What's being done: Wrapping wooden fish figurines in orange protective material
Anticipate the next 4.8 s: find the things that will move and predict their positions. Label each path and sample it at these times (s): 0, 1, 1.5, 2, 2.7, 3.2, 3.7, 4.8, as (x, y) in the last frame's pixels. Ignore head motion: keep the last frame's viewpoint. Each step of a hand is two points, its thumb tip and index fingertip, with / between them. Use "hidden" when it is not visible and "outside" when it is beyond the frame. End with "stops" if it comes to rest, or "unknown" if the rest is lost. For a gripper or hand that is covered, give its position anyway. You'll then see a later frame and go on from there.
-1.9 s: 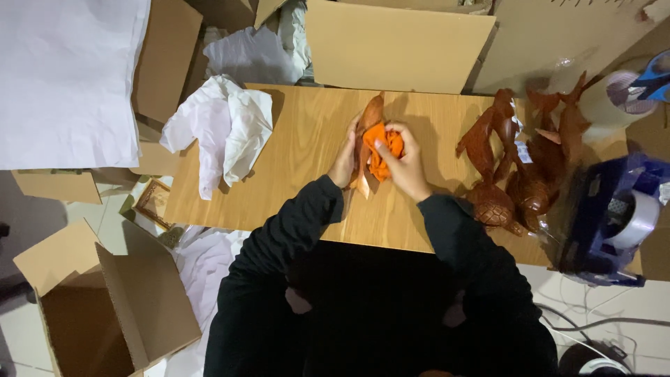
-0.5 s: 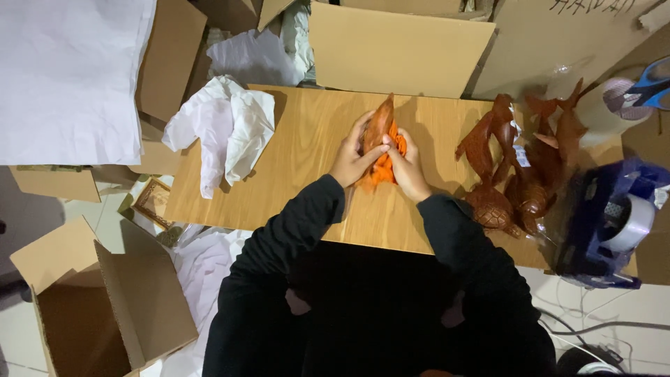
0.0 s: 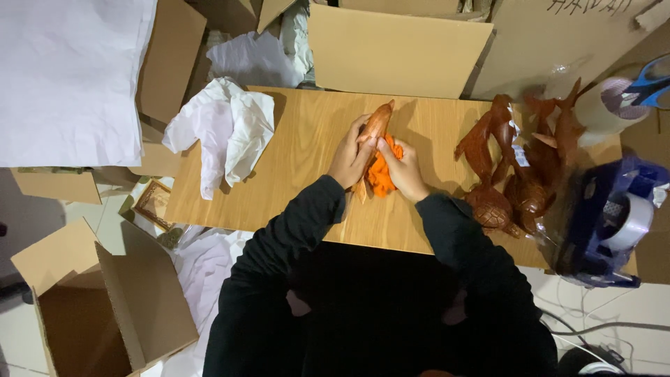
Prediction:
carved wooden dolphin figurine: (370, 136) (357, 140) (359, 149) (353, 146) (334, 117) (339, 120) (353, 124) (377, 145)
orange cloth: (382, 168) (374, 157) (385, 159) (373, 140) (357, 161) (373, 174) (368, 140) (381, 140)
left hand: (372, 138)/(371, 114) (353, 119)/(362, 121) (363, 128)/(369, 132) (349, 124)/(361, 125) (317, 108)/(333, 93) (310, 104)/(335, 95) (345, 107)/(351, 108) (379, 148)/(383, 128)
right hand: (378, 142)/(380, 154) (367, 154)/(371, 145) (384, 149)/(388, 141) (342, 185)/(349, 139) (362, 165)/(358, 152) (371, 140)/(380, 144) (373, 149)/(370, 129) (379, 146)/(372, 133)

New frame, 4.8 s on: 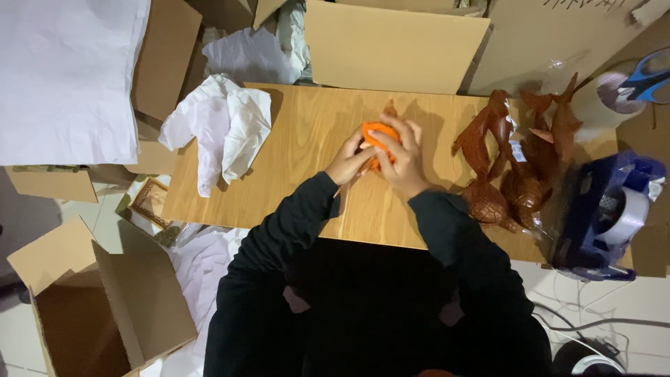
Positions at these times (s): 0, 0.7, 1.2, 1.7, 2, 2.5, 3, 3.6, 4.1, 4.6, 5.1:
carved wooden dolphin figurine: (375, 143) (373, 154) (365, 138) (373, 151) (374, 140) (373, 144) (376, 142) (367, 139) (360, 140) (363, 145) (359, 148)
orange cloth: (379, 138) (387, 145) (363, 142) (389, 148) (403, 138) (388, 143) (391, 146) (380, 135) (385, 147) (379, 144) (370, 144)
left hand: (377, 147)/(380, 126) (373, 160)/(385, 128) (364, 157)/(372, 126) (381, 166)/(387, 131) (378, 152)/(381, 125) (376, 147)/(385, 144) (379, 144)/(386, 129) (365, 126)/(376, 134) (360, 120)/(366, 131) (364, 125)/(369, 136) (360, 129)/(368, 132)
right hand: (377, 144)/(370, 132) (393, 136)/(383, 124) (369, 157)/(359, 150) (396, 125)/(387, 115) (414, 116)/(420, 105) (395, 133)/(379, 114) (396, 123)/(392, 106) (377, 140)/(376, 117) (363, 148)/(357, 142) (364, 151)/(361, 142) (365, 159)/(363, 133)

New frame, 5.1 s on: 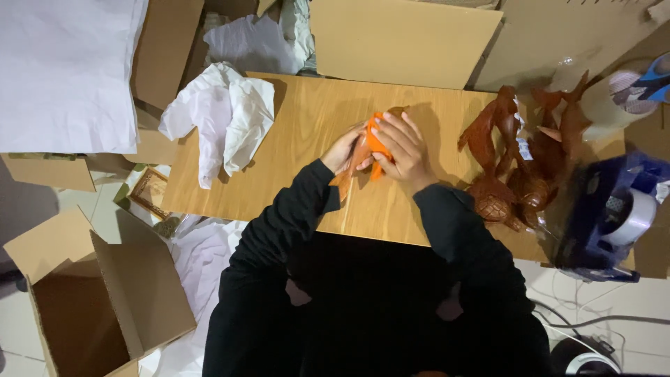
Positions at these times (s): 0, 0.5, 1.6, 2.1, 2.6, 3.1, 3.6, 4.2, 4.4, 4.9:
carved wooden dolphin figurine: (365, 143) (352, 125) (368, 125) (372, 126) (356, 125) (353, 132) (348, 125) (340, 120) (344, 115) (362, 106)
orange cloth: (378, 140) (386, 139) (384, 150) (388, 148) (397, 138) (379, 131) (371, 154) (377, 166) (380, 156) (420, 126)
left hand: (367, 124)/(375, 128) (351, 113)/(365, 114) (367, 117)/(369, 101) (379, 126)/(367, 106) (352, 106)/(368, 114) (355, 110)/(378, 120) (341, 105)/(360, 121) (342, 99)/(354, 122) (358, 110)/(331, 104) (365, 117)/(357, 92)
right hand: (373, 156)/(371, 129) (365, 148)/(354, 144) (374, 133)/(380, 125) (391, 125)/(397, 122) (417, 122)/(414, 104) (378, 136)/(372, 120) (343, 177)/(329, 172) (348, 189)/(337, 186) (394, 139)/(390, 141) (446, 105)/(449, 92)

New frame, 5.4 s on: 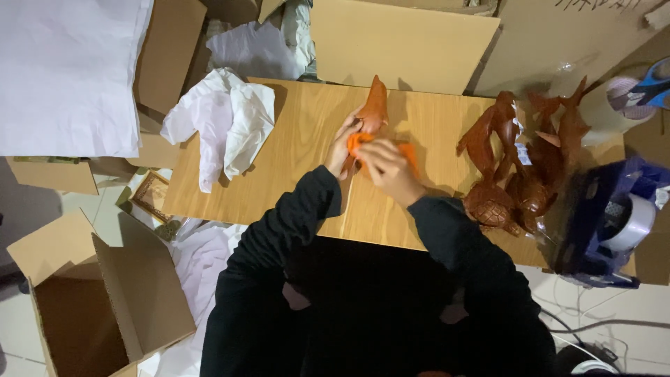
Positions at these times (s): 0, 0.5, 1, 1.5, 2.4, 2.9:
carved wooden dolphin figurine: (370, 120) (380, 124) (387, 126) (399, 133) (399, 141) (397, 125)
orange cloth: (377, 150) (377, 157) (383, 147) (405, 156) (426, 148) (411, 153)
left hand: (359, 122)/(363, 105) (371, 131)/(374, 107) (376, 141)/(379, 117) (389, 153)/(391, 122) (394, 159)/(397, 129) (378, 136)/(387, 126)
right hand: (364, 156)/(355, 153) (386, 145)/(375, 142) (383, 139)/(378, 125) (419, 115)/(417, 103) (453, 106)/(452, 106) (427, 114)/(424, 102)

